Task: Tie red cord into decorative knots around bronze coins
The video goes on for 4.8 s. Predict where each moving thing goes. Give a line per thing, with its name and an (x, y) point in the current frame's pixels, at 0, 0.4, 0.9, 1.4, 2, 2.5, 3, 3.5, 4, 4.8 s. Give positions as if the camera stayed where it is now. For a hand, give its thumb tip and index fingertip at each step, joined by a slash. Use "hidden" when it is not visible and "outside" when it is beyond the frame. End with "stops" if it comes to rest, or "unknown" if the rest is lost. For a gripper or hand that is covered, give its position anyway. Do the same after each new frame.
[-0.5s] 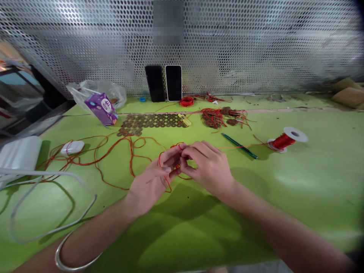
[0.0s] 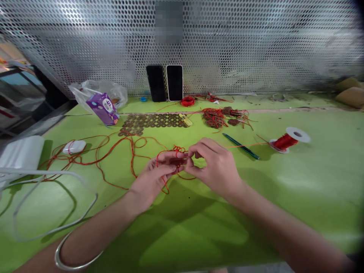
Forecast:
left hand: (179, 166)/(182, 158) (173, 166)/(178, 157) (167, 168)/(177, 148) (169, 164)/(176, 149) (167, 164)/(173, 151) (165, 164)/(171, 151) (157, 162)/(164, 145) (159, 162)/(165, 146) (171, 167)/(169, 149) (174, 166)/(169, 151)
right hand: (191, 158)/(190, 159) (192, 158)/(189, 155) (185, 163)/(185, 164) (189, 161)/(188, 162) (189, 160)/(189, 161) (191, 157)/(190, 159) (178, 170)/(178, 172) (179, 168)/(178, 171) (183, 165)/(180, 168) (182, 165)/(180, 154)

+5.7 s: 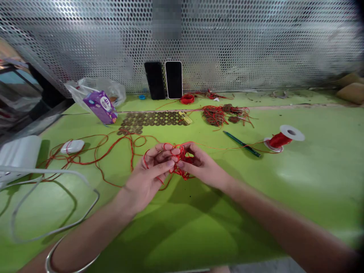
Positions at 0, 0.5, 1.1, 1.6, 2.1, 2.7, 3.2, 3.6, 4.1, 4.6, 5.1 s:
red cord knotwork: (181, 162) (182, 156) (181, 156) (178, 160) (178, 162) (176, 158) (175, 158) (173, 157) (180, 157) (182, 159) (179, 153)
left hand: (174, 163)/(169, 149) (172, 167)/(167, 148) (166, 151)/(165, 149) (178, 163)/(174, 149) (178, 165)/(173, 149) (166, 163)/(162, 142) (174, 162)/(166, 149) (167, 164)/(167, 143) (181, 180)/(177, 144) (182, 181)/(181, 145) (174, 167)/(173, 142)
right hand: (177, 165)/(180, 156) (188, 152)/(191, 145) (190, 155)/(188, 143) (181, 167)/(178, 162) (182, 167)/(179, 164) (173, 173)/(178, 167) (179, 170)/(178, 170) (183, 161)/(179, 159) (187, 158)/(185, 157) (186, 158)/(186, 158) (182, 166)/(179, 167)

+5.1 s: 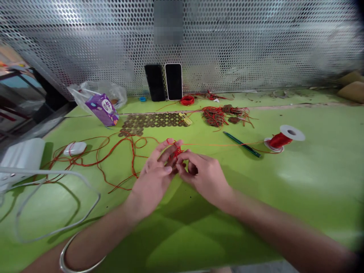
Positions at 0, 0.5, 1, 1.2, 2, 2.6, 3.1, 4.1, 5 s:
red cord knotwork: (179, 154) (178, 158) (179, 162) (180, 164) (179, 167) (175, 158) (174, 157) (166, 153) (177, 157)
left hand: (174, 167)/(172, 143) (168, 150)/(170, 154) (169, 155)/(172, 152) (170, 155)/(173, 152) (178, 162)/(175, 154) (172, 163)/(167, 149) (172, 163)/(167, 143) (162, 155)/(157, 141) (187, 176)/(189, 180)
right hand: (182, 166)/(179, 168) (187, 159)/(184, 157) (187, 161)/(180, 158) (188, 161)/(180, 159) (186, 162)/(178, 158) (181, 173)/(179, 171) (180, 167)/(179, 167) (163, 167)/(168, 169) (179, 152)/(187, 164)

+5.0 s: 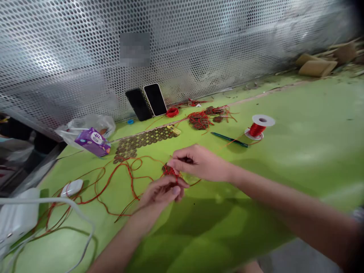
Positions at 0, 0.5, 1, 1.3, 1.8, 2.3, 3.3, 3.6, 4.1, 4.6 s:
red cord knotwork: (171, 171) (171, 172) (174, 174) (170, 170) (169, 170) (169, 172) (162, 173) stops
white spool of red cord: (259, 127) (259, 127) (251, 132) (243, 139) (239, 141) (229, 149) (225, 153) stops
left hand: (184, 186)/(187, 189) (160, 176)/(163, 158) (166, 182)/(167, 155) (173, 183)/(165, 154) (156, 182)/(155, 150) (180, 183)/(164, 153) (157, 179)/(153, 161) (151, 184)/(150, 160) (161, 185)/(153, 161) (165, 178)/(154, 161)
right hand: (170, 165)/(182, 174) (179, 178)/(186, 185) (184, 167)/(186, 172) (181, 176)/(181, 178) (181, 174)/(180, 177) (179, 171)/(177, 173) (173, 183)/(170, 180) (172, 181)/(171, 180) (175, 179)/(174, 178) (176, 184)/(171, 180)

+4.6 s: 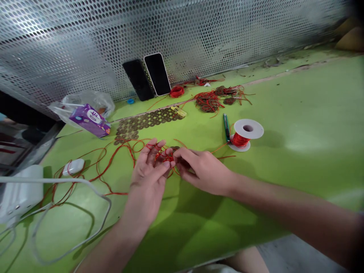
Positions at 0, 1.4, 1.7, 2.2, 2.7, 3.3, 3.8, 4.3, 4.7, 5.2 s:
red cord knotwork: (165, 158) (169, 157) (169, 158) (171, 157) (173, 156) (177, 156) (177, 160) (176, 160) (176, 161) (179, 159)
left hand: (169, 162)/(157, 142) (174, 179)/(164, 146) (173, 176)/(165, 147) (164, 167)/(160, 140) (161, 168)/(160, 140) (178, 179)/(177, 147) (178, 166)/(173, 149) (180, 164)/(172, 152) (178, 163)/(172, 152) (174, 170)/(171, 150)
right hand: (180, 168)/(175, 163) (180, 158)/(177, 157) (182, 158)/(179, 158) (185, 156)/(181, 155) (186, 156)/(175, 154) (184, 153)/(182, 154) (186, 155)/(184, 156) (182, 159)/(183, 160) (184, 158)/(182, 158) (182, 160)/(180, 155)

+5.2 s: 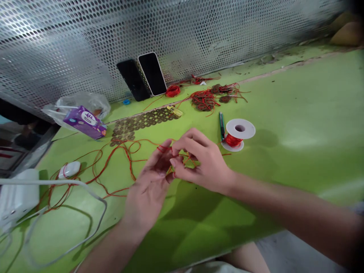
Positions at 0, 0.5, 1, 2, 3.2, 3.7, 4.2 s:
red cord knotwork: (172, 159) (175, 162) (177, 165) (165, 156) (154, 155) (157, 158) (155, 159)
left hand: (167, 170)/(164, 151) (177, 175)/(172, 169) (166, 170)/(171, 150) (142, 155)/(139, 163) (147, 160)/(147, 155) (148, 165)/(143, 163) (142, 177)/(140, 166)
right hand: (176, 160)/(173, 156) (175, 157)/(172, 155) (180, 153)/(180, 153) (179, 153)/(172, 145) (182, 172)/(167, 167) (187, 165)/(173, 158) (196, 154)/(198, 150)

